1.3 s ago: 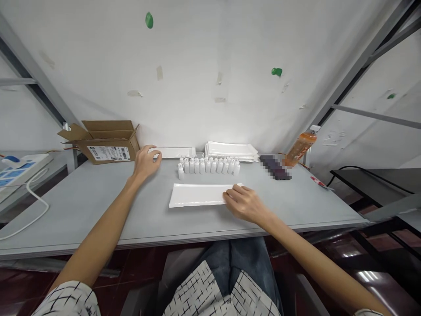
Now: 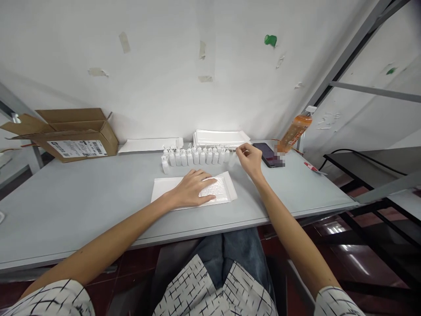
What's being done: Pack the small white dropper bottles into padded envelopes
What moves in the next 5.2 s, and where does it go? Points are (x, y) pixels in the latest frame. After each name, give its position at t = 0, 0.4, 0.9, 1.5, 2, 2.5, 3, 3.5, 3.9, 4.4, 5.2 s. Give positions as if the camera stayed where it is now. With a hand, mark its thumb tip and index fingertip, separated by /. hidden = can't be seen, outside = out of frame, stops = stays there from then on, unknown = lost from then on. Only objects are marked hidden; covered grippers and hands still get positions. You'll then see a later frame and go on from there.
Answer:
small white dropper bottle: (232, 161) (228, 180) hidden hidden hidden hidden hidden hidden hidden hidden hidden
small white dropper bottle: hidden hidden (228, 156) (228, 156) (225, 156) (237, 154) (228, 165) hidden hidden hidden hidden
left hand: (215, 197)/(216, 183) (218, 207)/(218, 184) (217, 189)/(218, 177) (214, 184)/(212, 172) stops
right hand: (238, 151)/(238, 155) (232, 169)/(233, 172) (232, 167)/(232, 170) (235, 155)/(233, 155) (227, 149)/(227, 149) (244, 146)/(242, 149) (232, 160)/(233, 162) (224, 177)/(221, 176) (224, 179)/(220, 178) (225, 181)/(217, 181) (230, 168)/(234, 163)

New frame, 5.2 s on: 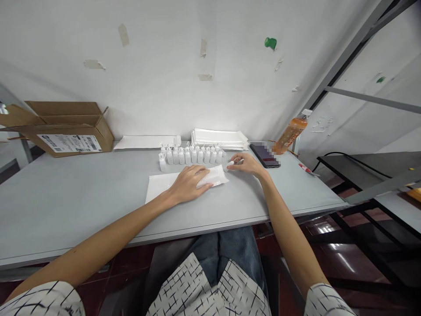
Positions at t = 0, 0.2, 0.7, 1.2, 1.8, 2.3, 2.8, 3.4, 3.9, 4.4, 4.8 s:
white padded envelope: (186, 183) (186, 183) (186, 184) (186, 184) (185, 183) (185, 182) (185, 183) (186, 183) (165, 155) (121, 118) (151, 137)
small white dropper bottle: (230, 164) (225, 166) (232, 160) (225, 175) hidden hidden hidden hidden hidden hidden hidden
left hand: (212, 183)/(211, 173) (212, 183)/(210, 174) (211, 182)/(210, 173) (212, 184)/(211, 174) (211, 183)/(210, 173) (211, 184)/(209, 173) (211, 185)/(209, 173) (202, 186)/(205, 171) (171, 160)/(163, 144) (131, 126)/(128, 115) (146, 144)/(149, 134)
right hand: (227, 167)/(231, 162) (227, 169)/(231, 166) (237, 165)/(241, 166) (228, 176)/(230, 177) (220, 180)/(213, 177) (220, 182)/(213, 177) (221, 180)/(214, 176) (237, 152)/(235, 155) (236, 153)/(235, 156) (233, 155)/(232, 158) (232, 156)/(231, 160)

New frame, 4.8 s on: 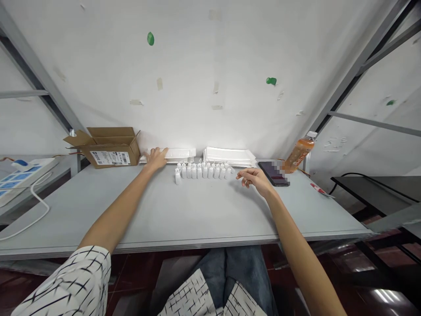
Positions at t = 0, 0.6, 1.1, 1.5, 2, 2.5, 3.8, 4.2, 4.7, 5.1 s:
white padded envelope: hidden (230, 153) (228, 154) (228, 153) (230, 152) (233, 137) (195, 200) stops
left hand: (165, 160)/(168, 151) (170, 154)/(173, 147) (164, 158)/(167, 156) (164, 158)/(168, 158) (165, 158)/(168, 157) (168, 165)/(170, 161) (181, 174)/(176, 168) (182, 178)/(179, 173) (180, 174)/(182, 172) (186, 171)/(186, 169)
right hand: (239, 172)/(239, 176) (247, 168)/(244, 168) (241, 160)/(238, 162) (239, 160)/(240, 162) (244, 162)/(241, 164) (249, 145)/(247, 146) (209, 193)/(213, 199) (213, 192)/(216, 199) (214, 192)/(216, 199) (214, 187)/(214, 191)

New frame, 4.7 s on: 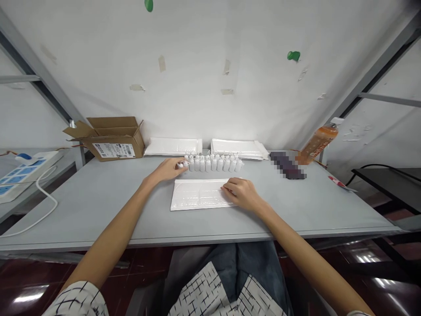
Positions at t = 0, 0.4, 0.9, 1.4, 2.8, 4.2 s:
small white dropper bottle: (182, 166) (186, 163) (256, 172) (260, 171) (243, 184) hidden
left hand: (187, 167)/(189, 165) (194, 165)/(193, 162) (261, 175)/(261, 173) (263, 183)/(260, 169) (230, 199)/(231, 190) (226, 191)/(225, 176)
right hand: (225, 187)/(227, 193) (226, 181)/(224, 185) (288, 149)/(274, 158) (265, 156)/(262, 164) (248, 184)/(245, 180) (248, 179)/(248, 179)

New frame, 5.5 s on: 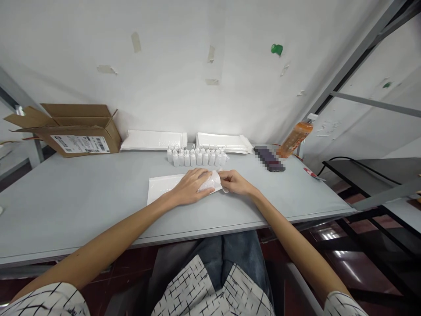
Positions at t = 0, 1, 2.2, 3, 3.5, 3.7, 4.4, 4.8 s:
white padded envelope: (187, 188) (186, 183) (185, 185) (195, 175) (203, 172) (216, 170) (159, 111) (154, 135)
left hand: (213, 189)/(214, 173) (212, 182)/(211, 169) (211, 183)/(212, 170) (207, 181)/(209, 162) (210, 189)/(211, 154) (204, 187)/(211, 156) (154, 124)/(155, 102) (154, 140)/(156, 128)
right hand: (217, 182)/(215, 187) (238, 149)/(239, 153) (217, 178)/(210, 179) (241, 145)/(234, 154) (230, 157)/(235, 166) (236, 153)/(236, 164) (239, 148)/(232, 167) (238, 150)/(234, 168)

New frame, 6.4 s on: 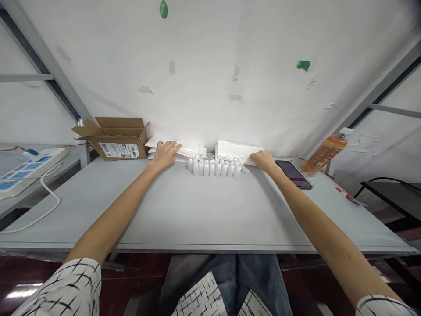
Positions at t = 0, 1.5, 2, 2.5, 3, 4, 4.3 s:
white padded envelope: (241, 150) (243, 149) (248, 134) (207, 205) (209, 206) (207, 194) (205, 195)
left hand: (172, 153)/(182, 145) (173, 159)/(175, 146) (168, 154)/(167, 141) (171, 147)/(173, 146) (232, 224)/(233, 196) (222, 206)/(227, 190) (220, 201)/(230, 186)
right hand: (257, 159)/(254, 160) (256, 159)/(254, 160) (269, 151)/(263, 153) (220, 208)/(222, 213) (244, 159)/(245, 157) (240, 165)/(239, 167) (249, 163)/(249, 167)

